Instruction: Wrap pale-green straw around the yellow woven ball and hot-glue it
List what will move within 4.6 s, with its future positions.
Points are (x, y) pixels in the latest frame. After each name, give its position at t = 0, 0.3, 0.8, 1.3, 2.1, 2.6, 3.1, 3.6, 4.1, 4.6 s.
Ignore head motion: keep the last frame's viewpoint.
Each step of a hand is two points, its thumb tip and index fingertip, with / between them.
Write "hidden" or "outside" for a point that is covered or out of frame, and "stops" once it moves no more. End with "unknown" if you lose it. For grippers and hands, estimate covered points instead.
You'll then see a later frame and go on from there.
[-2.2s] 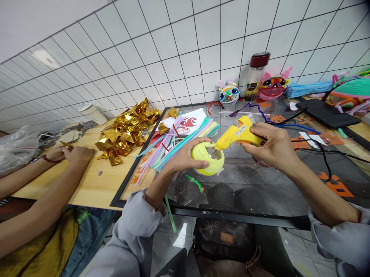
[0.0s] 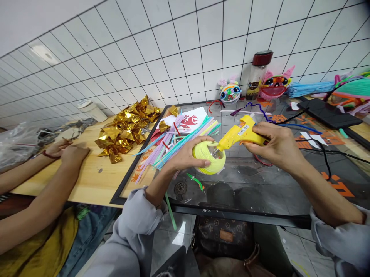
yellow hot glue gun: (241, 132) (241, 132) (241, 129) (240, 129) (259, 134) stops
right hand: (242, 141)/(255, 146) (242, 141)/(254, 145) (241, 138)/(250, 142) (240, 140)/(249, 143) (256, 139)/(266, 141) (218, 143)/(215, 143) (224, 144)/(217, 150) (221, 148)/(214, 153) stops

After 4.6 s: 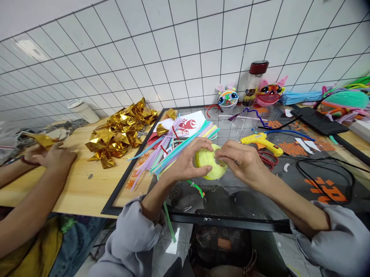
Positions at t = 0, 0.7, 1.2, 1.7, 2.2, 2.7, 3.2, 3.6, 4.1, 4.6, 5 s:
right hand: (220, 155)/(214, 161) (219, 156)/(215, 161) (218, 157)/(217, 159) (219, 157)/(213, 155) (225, 147)/(220, 149) (227, 153)/(212, 153) (230, 157)/(209, 154) (231, 156)/(219, 130) (231, 162)/(219, 131) (230, 163)/(219, 132) (230, 161)/(215, 134)

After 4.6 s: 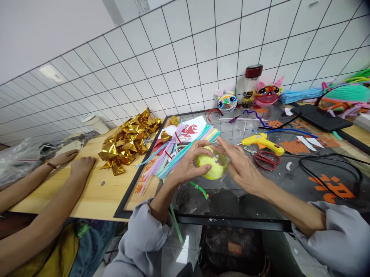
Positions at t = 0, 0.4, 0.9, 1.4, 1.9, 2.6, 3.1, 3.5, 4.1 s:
left hand: (213, 167)/(213, 159) (213, 166)/(212, 158) (213, 168)/(212, 160) (212, 172)/(211, 164) (213, 175)/(213, 168) (212, 177)/(213, 170) (212, 172)/(214, 164) (212, 171)/(213, 162) (211, 170)/(212, 161)
right hand: (231, 164)/(217, 135) (231, 162)/(215, 137) (226, 162)/(208, 148) (221, 161)/(210, 141) (222, 162)/(207, 145) (223, 156)/(210, 152) (227, 153)/(217, 152) (225, 156)/(214, 153) (221, 161)/(208, 154)

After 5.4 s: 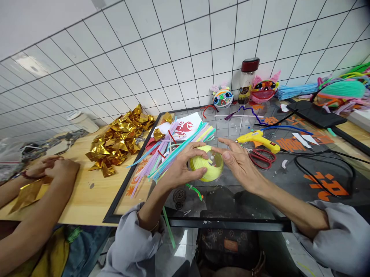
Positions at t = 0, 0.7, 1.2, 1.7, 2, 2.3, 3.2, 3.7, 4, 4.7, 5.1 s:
left hand: (207, 169)/(208, 160) (205, 168)/(206, 159) (208, 167)/(208, 157) (209, 170)/(208, 159) (210, 171)/(209, 160) (209, 167)/(208, 158) (211, 168)/(210, 159) (214, 182)/(210, 157) (215, 179)/(208, 153) (214, 176)/(209, 152) (215, 178)/(210, 149)
right hand: (222, 155)/(208, 150) (226, 151)/(208, 145) (220, 155)/(209, 148) (219, 161)/(204, 152) (220, 160)/(204, 155) (227, 151)/(212, 147) (220, 155)/(210, 149) (212, 170)/(207, 150) (206, 180)/(203, 147) stops

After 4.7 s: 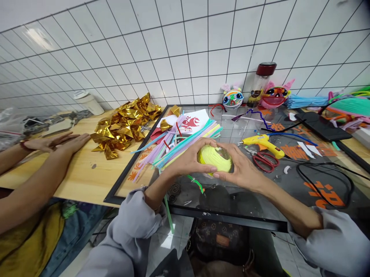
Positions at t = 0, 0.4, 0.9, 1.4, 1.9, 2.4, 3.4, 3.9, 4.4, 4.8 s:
yellow hot glue gun: (262, 142) (262, 142) (262, 142) (262, 142) (262, 142) (261, 141) (253, 136) (249, 137) stops
right hand: (211, 174)/(213, 145) (212, 175)/(212, 146) (212, 175)/(213, 144) (211, 175)/(215, 140) (211, 176)/(215, 141) (255, 143)/(265, 144) (251, 143)/(256, 141) (247, 145)/(253, 144) stops

